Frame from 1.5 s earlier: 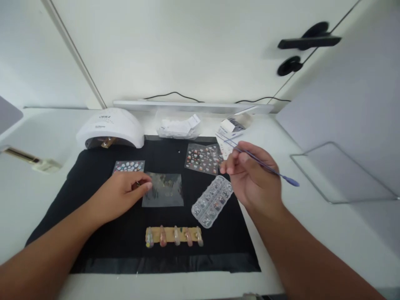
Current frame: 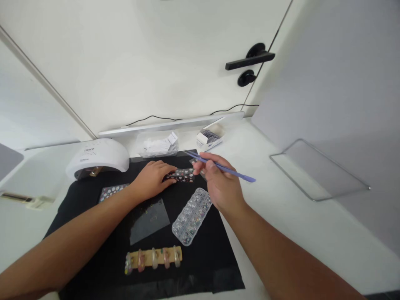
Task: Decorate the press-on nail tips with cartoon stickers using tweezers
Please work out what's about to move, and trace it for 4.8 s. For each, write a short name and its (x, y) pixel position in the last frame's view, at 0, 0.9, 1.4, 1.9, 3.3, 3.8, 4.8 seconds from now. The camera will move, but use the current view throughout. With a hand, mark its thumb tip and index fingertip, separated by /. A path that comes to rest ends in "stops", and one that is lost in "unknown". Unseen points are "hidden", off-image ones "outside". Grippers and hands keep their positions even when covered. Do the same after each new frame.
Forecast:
purple tweezers: (220, 167) (188, 212) (193, 180) (196, 198) (165, 225) (173, 216) (168, 223)
Hello Kitty sticker sheet: (182, 174) (143, 185) (155, 183) (128, 207) (117, 214) (125, 207) (122, 210)
left hand: (175, 179)/(177, 169) (135, 207)/(140, 202) (151, 183)/(151, 171) (129, 216)/(126, 180) (134, 232)/(124, 207) (132, 238)/(123, 216) (133, 235)/(128, 216)
right hand: (207, 158)/(198, 154) (180, 210)/(165, 212) (180, 175)/(176, 167) (196, 189)/(176, 194) (163, 229)/(154, 221) (168, 216)/(161, 211) (165, 229)/(153, 222)

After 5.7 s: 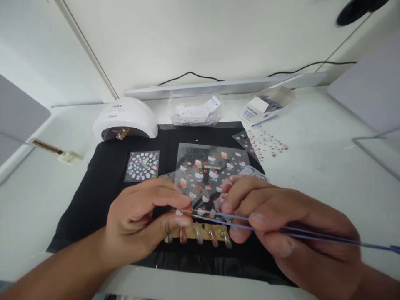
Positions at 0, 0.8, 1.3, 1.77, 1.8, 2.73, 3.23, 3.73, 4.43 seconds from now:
purple tweezers: (294, 232) (292, 231) (291, 231) (288, 219) (286, 218) (273, 211) (294, 203) (267, 230) (241, 257)
Hello Kitty sticker sheet: (209, 179) (210, 181) (209, 182) (202, 181) (201, 180) (199, 182) (197, 182) (204, 185) (203, 187)
left hand: (194, 217)/(205, 204) (195, 226)/(196, 218) (191, 223)/(191, 215) (192, 222)/(196, 209) (192, 223)/(196, 208) (194, 221)/(198, 204) (193, 226)/(194, 204) (195, 221)/(198, 216) (199, 232)/(202, 225)
right hand: (275, 243)/(250, 229) (269, 244)/(246, 234) (263, 237)/(242, 228) (267, 228)/(248, 223) (267, 227)/(248, 221) (255, 210)/(243, 211) (285, 204)/(269, 198) unknown

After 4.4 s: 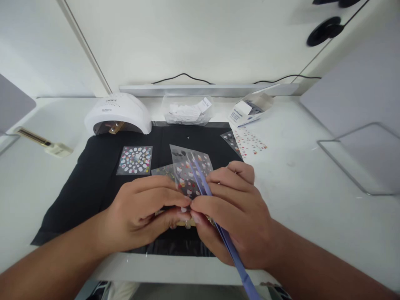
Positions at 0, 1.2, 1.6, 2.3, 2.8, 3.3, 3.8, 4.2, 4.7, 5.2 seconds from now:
purple tweezers: (222, 229) (242, 221) (249, 217) (224, 217) (273, 197) (250, 186) (243, 186) (241, 185) (240, 186) (276, 221)
Hello Kitty sticker sheet: (193, 173) (179, 148) (169, 145) stops
tiny cartoon sticker: hidden (199, 200) (202, 196) (185, 198) (176, 177) (176, 176) (175, 176) (175, 178) (176, 179) (179, 185)
left hand: (188, 211)/(191, 205) (171, 174)/(171, 167) (167, 176)/(170, 170) (184, 200)/(184, 208) (168, 181)/(174, 176) (167, 183)/(172, 178) (169, 181)/(171, 179) (170, 183)/(171, 179) (169, 182)/(171, 171) (165, 188)/(166, 186)
right hand: (197, 205)/(200, 217) (209, 205)/(202, 206) (216, 213)/(204, 205) (198, 207)/(183, 202) (299, 200)/(238, 167) (248, 195)/(226, 176) (237, 191)/(218, 177) (236, 188)/(216, 180) (230, 181)/(217, 174) (257, 216)/(241, 210)

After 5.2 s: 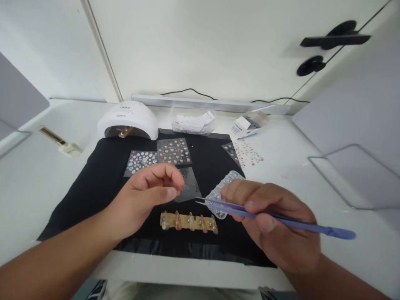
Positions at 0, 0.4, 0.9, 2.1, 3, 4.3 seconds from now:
purple tweezers: (275, 218) (259, 204) (257, 204) (227, 205) (214, 210) (220, 213)
tiny cartoon sticker: (191, 191) (193, 195) (194, 197) (177, 218) (176, 219) hidden
left hand: (180, 190)/(180, 189) (188, 196)/(189, 195) (188, 197)/(190, 198) (168, 224)/(174, 204) (176, 227)/(173, 221) (176, 222)/(178, 222)
right hand: (260, 215)/(248, 210) (250, 205)/(239, 201) (248, 204)/(237, 201) (212, 207)/(204, 206) (202, 206)/(197, 208) (203, 210)/(197, 210)

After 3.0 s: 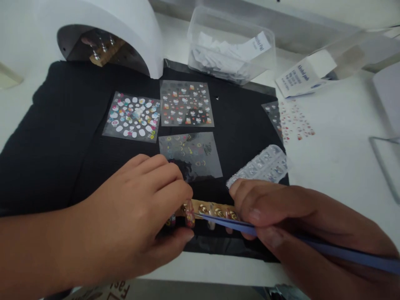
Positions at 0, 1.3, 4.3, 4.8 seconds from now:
purple tweezers: (300, 242) (306, 244) (347, 224) (353, 227)
left hand: (188, 221)/(184, 213) (190, 220)/(194, 218) (190, 219)/(194, 221) (187, 219)/(189, 223)
right hand: (253, 214)/(247, 221) (245, 214)/(244, 221) (290, 193)/(290, 195) (296, 198)/(287, 195)

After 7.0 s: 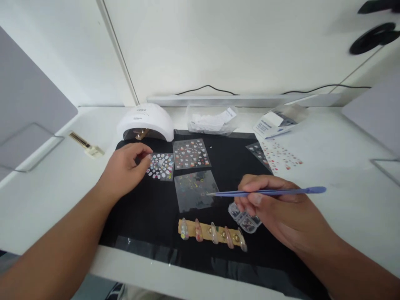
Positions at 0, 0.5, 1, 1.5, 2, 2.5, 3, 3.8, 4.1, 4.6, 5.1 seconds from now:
purple tweezers: (267, 193) (268, 194) (272, 191) (291, 175) (299, 168) (309, 173) (308, 177) (367, 233) (391, 237) (397, 245) (391, 243)
Hello Kitty sticker sheet: (191, 153) (191, 153) (191, 153) (191, 153) (191, 153) (193, 155) (195, 157) (236, 175) (240, 187) (238, 192) (240, 198)
left hand: (148, 156)/(152, 155) (184, 194)/(187, 178) (187, 202)/(192, 175) (177, 174)/(177, 159) (189, 152)/(189, 140) unknown
right hand: (246, 193)/(248, 190) (246, 199)/(250, 194) (249, 192)/(251, 188) (271, 167)/(261, 163) (285, 157)/(270, 149) (288, 164)/(282, 162) (279, 171)/(277, 165) (322, 227)/(326, 220) (342, 230)/(346, 222) (342, 234)/(343, 226) (333, 234)/(337, 220)

